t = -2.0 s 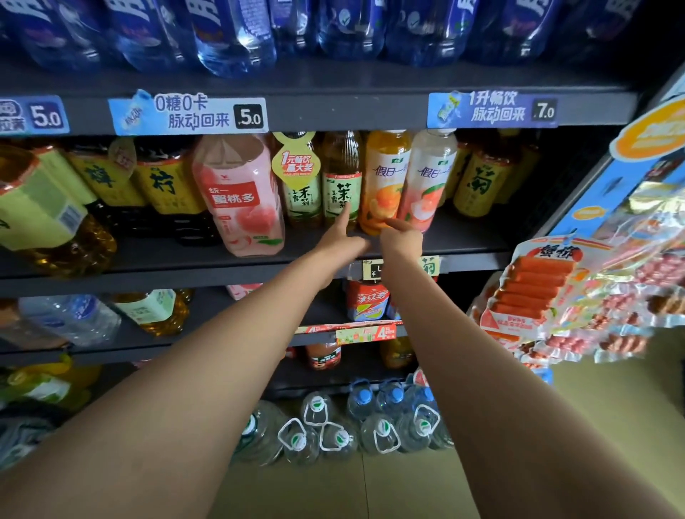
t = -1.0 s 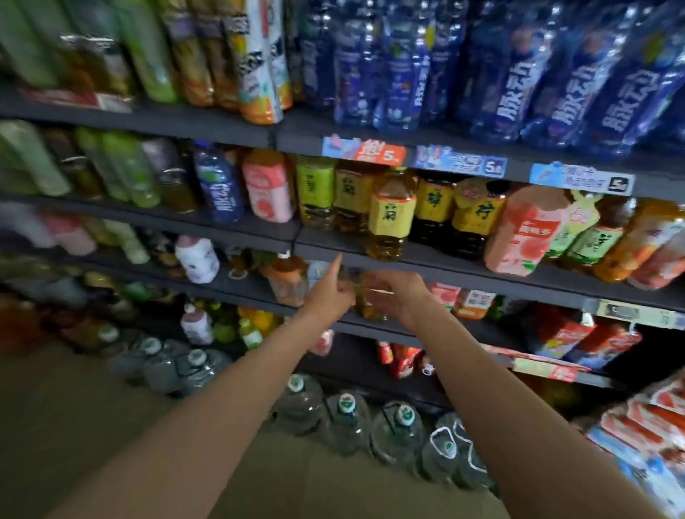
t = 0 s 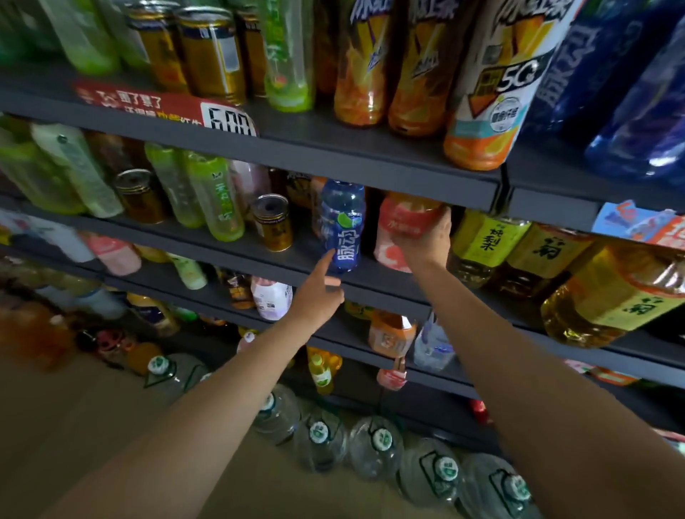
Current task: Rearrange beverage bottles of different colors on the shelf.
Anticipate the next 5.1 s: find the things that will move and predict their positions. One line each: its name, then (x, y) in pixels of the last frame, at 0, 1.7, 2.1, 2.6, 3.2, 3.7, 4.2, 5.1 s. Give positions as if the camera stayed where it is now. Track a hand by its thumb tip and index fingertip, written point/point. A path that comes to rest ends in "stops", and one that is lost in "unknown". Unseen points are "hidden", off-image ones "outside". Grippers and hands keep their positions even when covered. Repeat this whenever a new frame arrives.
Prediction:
blue Mizone drink bottle: (342, 223) (642, 42) (632, 28) (623, 46) stops
light green jasmine tea bottle: (287, 48) (287, 48) (287, 48) (287, 48) (287, 48) outside (268, 19) outside
left hand: (339, 292)/(333, 249) (586, 145)/(561, 105) (554, 117)/(533, 113) (520, 82)/(517, 77) (75, 20)/(102, 29) (157, 24)/(170, 19) (225, 44)/outside outside
right hand: (390, 232)/(442, 205) (605, 68)/(680, 47) (604, 104)/(668, 59) (547, 25)/(570, 41) (191, 61)/(226, 70) (244, 28)/(304, 29) (257, 62)/(288, 32) outside

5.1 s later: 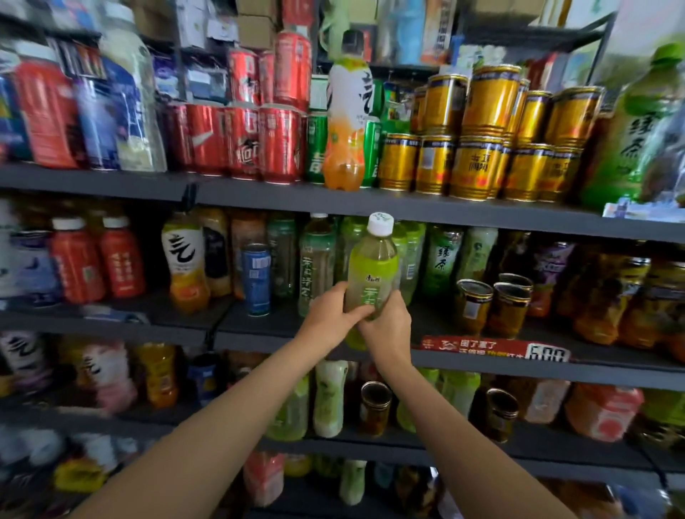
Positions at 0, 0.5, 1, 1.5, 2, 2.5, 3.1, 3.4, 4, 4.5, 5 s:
light green jasmine tea bottle: (371, 278) (358, 275) (356, 270) (358, 261) stops
gold Red Bull can: (472, 306) (472, 306) (472, 306) (472, 306) (471, 301) (461, 278) (436, 163) (433, 164) (440, 165) stops
gold Red Bull can: (508, 310) (508, 310) (508, 310) (508, 310) (508, 310) (508, 310) (508, 310) (508, 310) (510, 309) (545, 284) (543, 166)
left hand: (373, 303)/(360, 284) (358, 287)/(343, 285) (357, 299)/(338, 313) (339, 295)/(335, 299) (449, 298)/(441, 289) (474, 311)/(462, 257) (446, 162)/(414, 129) (449, 169)/(410, 156) (503, 310)/(497, 276) (551, 312)/(518, 270) (514, 184)/(500, 160)
right hand: (360, 312)/(378, 296) (348, 309)/(369, 291) (374, 297)/(405, 283) (379, 297)/(395, 284) (450, 293)/(474, 269) (438, 284)/(461, 247) (441, 152)/(467, 128) (453, 188)/(450, 162) (500, 310)/(516, 290) (537, 294)/(558, 267) (528, 146)/(566, 126)

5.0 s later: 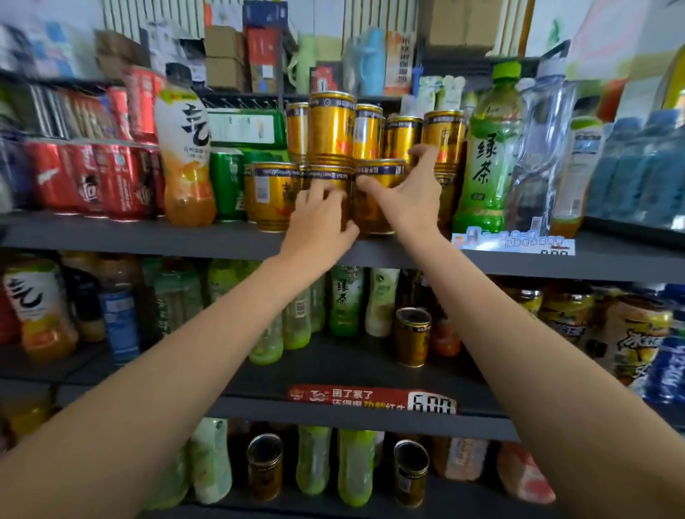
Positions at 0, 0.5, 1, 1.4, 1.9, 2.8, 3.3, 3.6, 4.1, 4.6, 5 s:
gold Red Bull can: (412, 336) (412, 336) (406, 330) (381, 323) (429, 175) (423, 203) stops
green tea bottle with green cap: (489, 152) (489, 152) (489, 152) (489, 152) (489, 152) (489, 152) (497, 152) (542, 54) (320, 323) (343, 311) (344, 310)
left hand: (353, 215)/(343, 189) (378, 269)/(386, 252) (366, 338)/(373, 319) (394, 361)/(385, 300) (391, 189)/(383, 142) (386, 205)/(391, 148) (406, 184)/(419, 141) (395, 146)/(394, 121) (315, 360)/(314, 323) (351, 325)/(337, 302) (345, 320)/(330, 299)
right hand: (359, 173)/(406, 150) (401, 226)/(406, 224) (388, 332)/(414, 312) (356, 331)/(391, 305) (402, 141)/(453, 123) (436, 169)/(475, 141) (465, 182)/(513, 168) (470, 124)/(538, 92) (313, 355)/(328, 311) (340, 336)/(353, 320) (368, 325)/(379, 312)

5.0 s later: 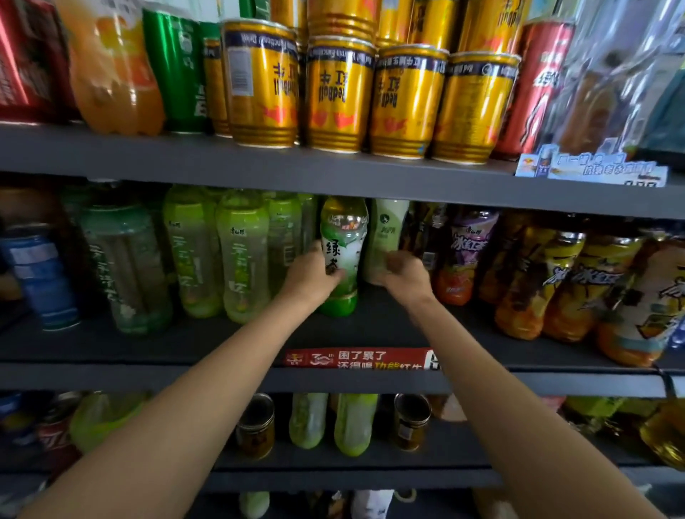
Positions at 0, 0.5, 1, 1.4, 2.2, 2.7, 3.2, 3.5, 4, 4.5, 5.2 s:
pale milky green bottle with white cap: (385, 238) (387, 230) (391, 252) (39, 363) (43, 288) (123, 286) (76, 281) (77, 285) (137, 290) (18, 293) outside
dark green jasmine tea bottle: (123, 265) (123, 265) (123, 265) (123, 265) (123, 265) (129, 251) (64, 256) (65, 259) (127, 249) (136, 254) (136, 254)
left hand: (345, 268)/(324, 242) (337, 272)/(318, 248) (352, 299)/(329, 256) (169, 391)/(138, 294) (40, 297)/(41, 264) (139, 276)/(121, 251) (78, 282)/(66, 263) (77, 283)/(62, 265) (132, 275)/(120, 248) (64, 271)/(75, 257) outside
right hand: (372, 272)/(382, 257) (365, 252)/(398, 240) (376, 289)/(422, 261) (171, 348)/(217, 309) (86, 312)/(154, 271) (153, 313)/(209, 272) (107, 309)/(171, 274) (111, 310)/(174, 270) (156, 316)/(220, 278) (71, 327)/(126, 289) outside

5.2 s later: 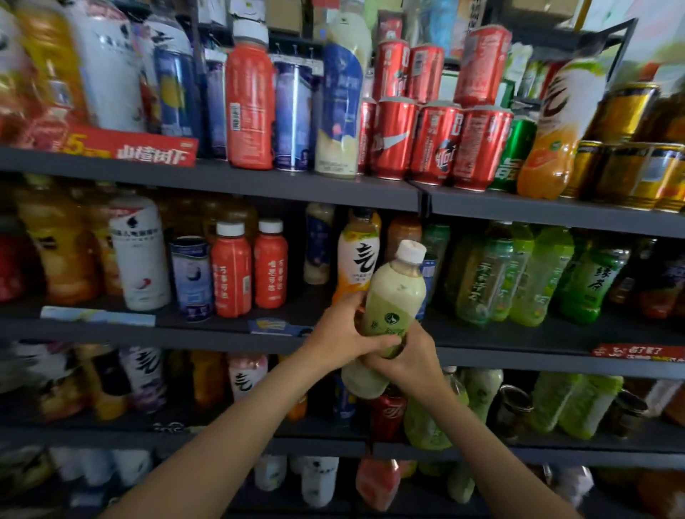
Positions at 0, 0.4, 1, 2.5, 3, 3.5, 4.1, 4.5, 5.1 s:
green tea bottle with green cap: (594, 280) (594, 280) (594, 280) (594, 280) (593, 277) (666, 290) (595, 283) (583, 271) (577, 275)
pale milky green bottle with white cap: (386, 319) (392, 312) (595, 331) outside (643, 309) (655, 311) (643, 306) (647, 308) (674, 298)
left hand: (400, 335)/(382, 288) (411, 333)/(391, 289) (627, 363)/(588, 303) outside (673, 318)/(630, 294) (681, 320)/(653, 295) (670, 318)/(636, 293) (667, 317)/(645, 294) outside/(672, 278)
right hand: (362, 354)/(375, 315) (362, 342)/(386, 305) (565, 365)/(583, 314) outside (579, 284)/(590, 279) (652, 301)/(662, 295) (591, 304)/(594, 296) (570, 298)/(569, 295) (667, 307)/(666, 292)

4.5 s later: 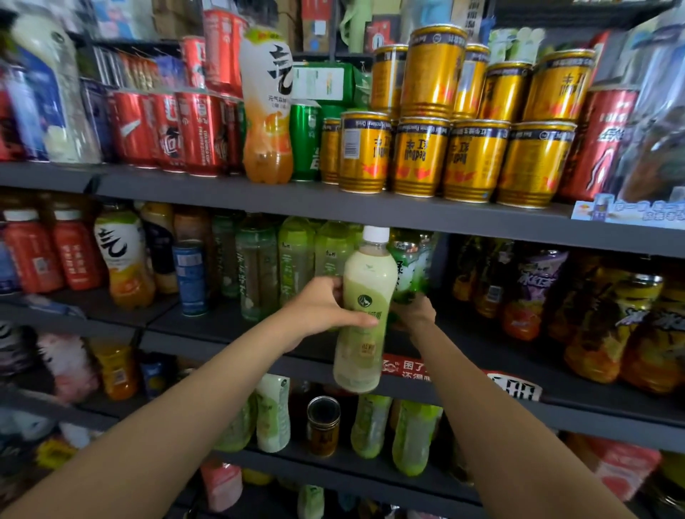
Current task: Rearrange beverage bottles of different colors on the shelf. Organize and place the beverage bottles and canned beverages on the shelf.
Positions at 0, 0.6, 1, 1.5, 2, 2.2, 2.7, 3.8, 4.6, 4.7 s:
pale milky green bottle with white cap: (365, 310) (464, 306) (444, 280) (444, 282) (444, 282) (444, 282) (444, 282) hidden hidden hidden
slim blue can: (192, 277) (192, 277) (192, 277) (192, 277) (192, 277) (190, 274) (215, 268) outside outside outside
left hand: (377, 322)/(368, 294) (489, 294)/(467, 282) (395, 310)/(399, 301) (368, 306)/(375, 293) (126, 304)/(135, 292) (67, 304)/(80, 292) (101, 293)/(111, 280) outside outside outside
right hand: (382, 302)/(399, 300) (442, 316)/(470, 299) (427, 294)/(454, 281) (438, 289)/(464, 278) (186, 294)/(196, 281) (131, 299)/(165, 265) (172, 274)/(191, 249) outside outside outside

